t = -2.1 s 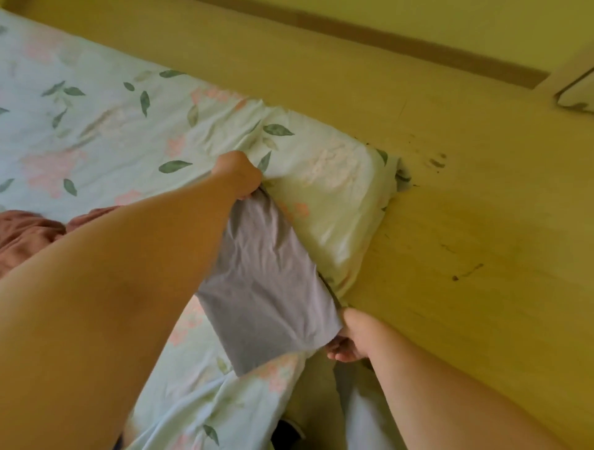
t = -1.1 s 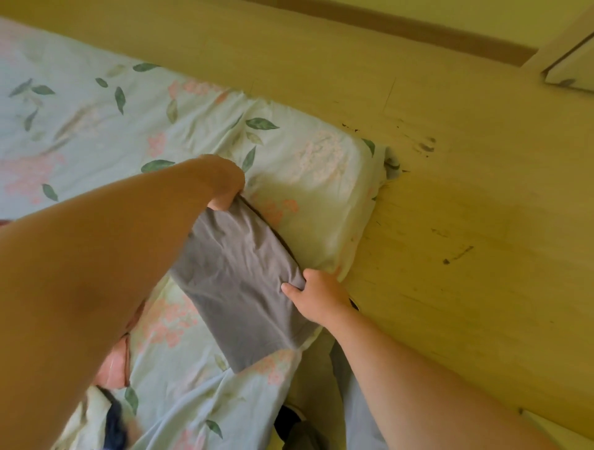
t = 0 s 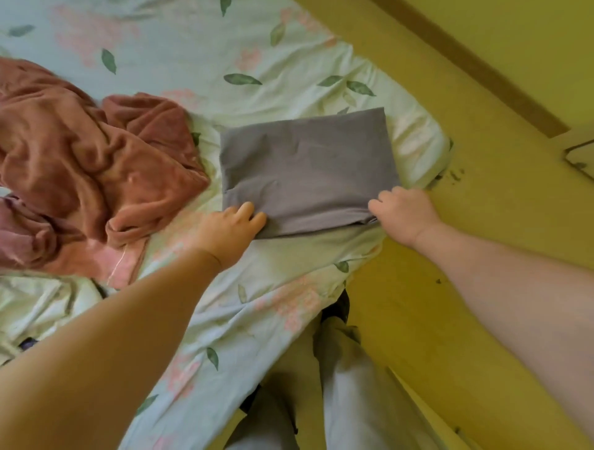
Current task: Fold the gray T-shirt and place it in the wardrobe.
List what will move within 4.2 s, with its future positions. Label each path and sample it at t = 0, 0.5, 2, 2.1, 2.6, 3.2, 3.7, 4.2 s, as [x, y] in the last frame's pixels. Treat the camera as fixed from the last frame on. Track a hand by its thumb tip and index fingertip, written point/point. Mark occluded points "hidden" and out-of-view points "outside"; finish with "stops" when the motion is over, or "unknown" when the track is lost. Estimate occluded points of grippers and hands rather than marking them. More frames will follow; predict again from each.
gray T-shirt: [306, 173] [307, 178] [263, 172] [262, 176] [261, 185] [212, 270] hidden hidden
left hand: [236, 233]/[251, 221] [295, 146]/[283, 122] [211, 135]/[248, 149] [242, 149]/[251, 163] [237, 168]/[217, 181] [171, 269]/[172, 210] unknown
right hand: [399, 215]/[388, 214] [304, 147]/[312, 121] [238, 192]/[243, 161] [232, 201]/[239, 165] [280, 170]/[301, 176] [286, 291]/[302, 263] unknown

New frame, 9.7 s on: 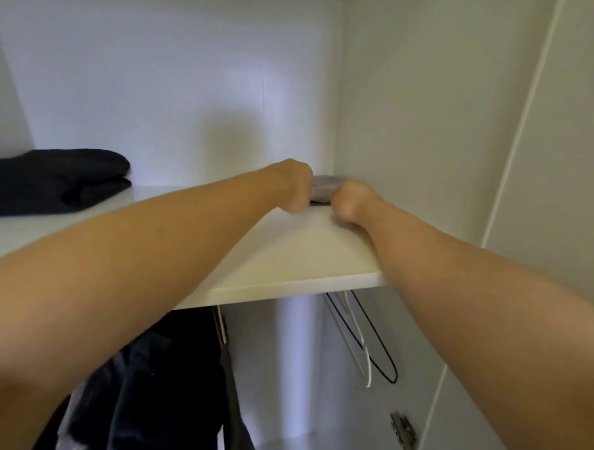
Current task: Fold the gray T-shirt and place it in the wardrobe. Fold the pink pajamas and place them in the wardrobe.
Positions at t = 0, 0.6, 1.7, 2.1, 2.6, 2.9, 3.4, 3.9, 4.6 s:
left hand: [300, 194]/[292, 199] outside unknown
right hand: [341, 203]/[339, 203] outside unknown

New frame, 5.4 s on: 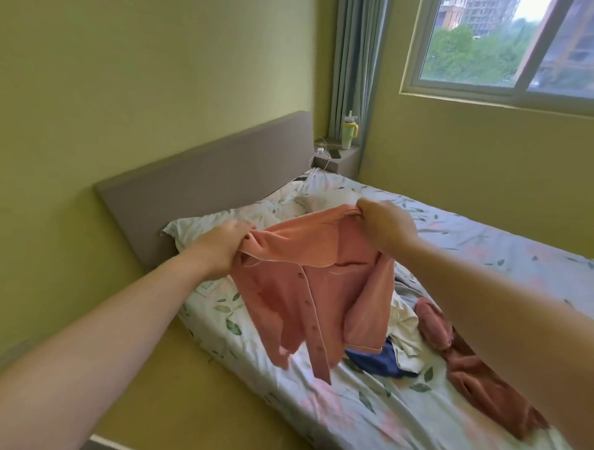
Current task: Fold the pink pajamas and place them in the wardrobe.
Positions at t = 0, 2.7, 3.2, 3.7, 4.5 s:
pink pajama top: [314, 288] [269, 303] [280, 313] [285, 307] [289, 303]
left hand: [245, 255]/[255, 239] [248, 229]/[229, 230] unknown
right hand: [361, 210]/[365, 217] [334, 253]/[354, 258] [344, 274]/[349, 278] [338, 281]/[347, 271] [342, 302]/[337, 311]

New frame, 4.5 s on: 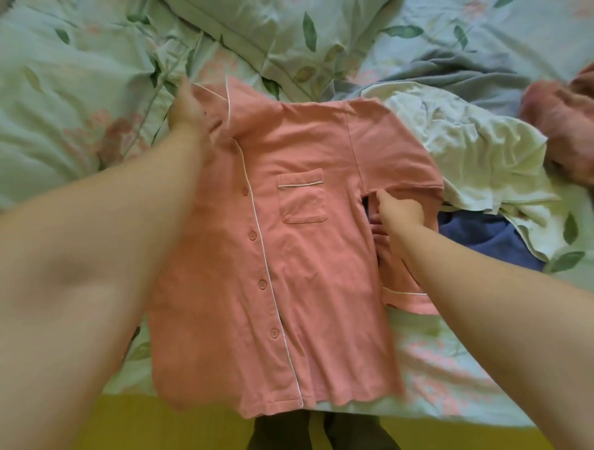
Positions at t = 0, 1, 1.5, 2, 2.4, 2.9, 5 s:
pink pajama top: [269, 251] [302, 258] [317, 255] [320, 243] [268, 255] [262, 253] [299, 250]
left hand: [189, 74]/[210, 94] [357, 193]/[346, 121] [404, 186]/[389, 113] [388, 150]/[387, 118] [258, 134]/[267, 161] [186, 150]/[185, 148] [339, 73]/[315, 84]

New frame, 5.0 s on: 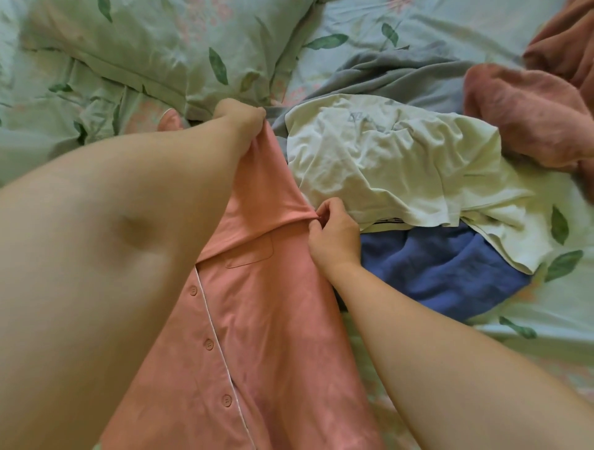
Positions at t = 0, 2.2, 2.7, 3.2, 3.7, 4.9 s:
pink pajama top: [241, 302] [144, 363] [206, 318] [201, 313] [201, 310] [211, 300]
left hand: [253, 102]/[237, 117] [1, 286]/[16, 296] [101, 331]/[105, 317] [114, 326]/[91, 301] [84, 311]/[62, 308] [73, 262]/[86, 245]
right hand: [315, 221]/[318, 216] [90, 303]/[109, 284] [201, 230]/[193, 207] [198, 171]/[211, 169] [210, 181]/[210, 181] [255, 168]/[272, 167]

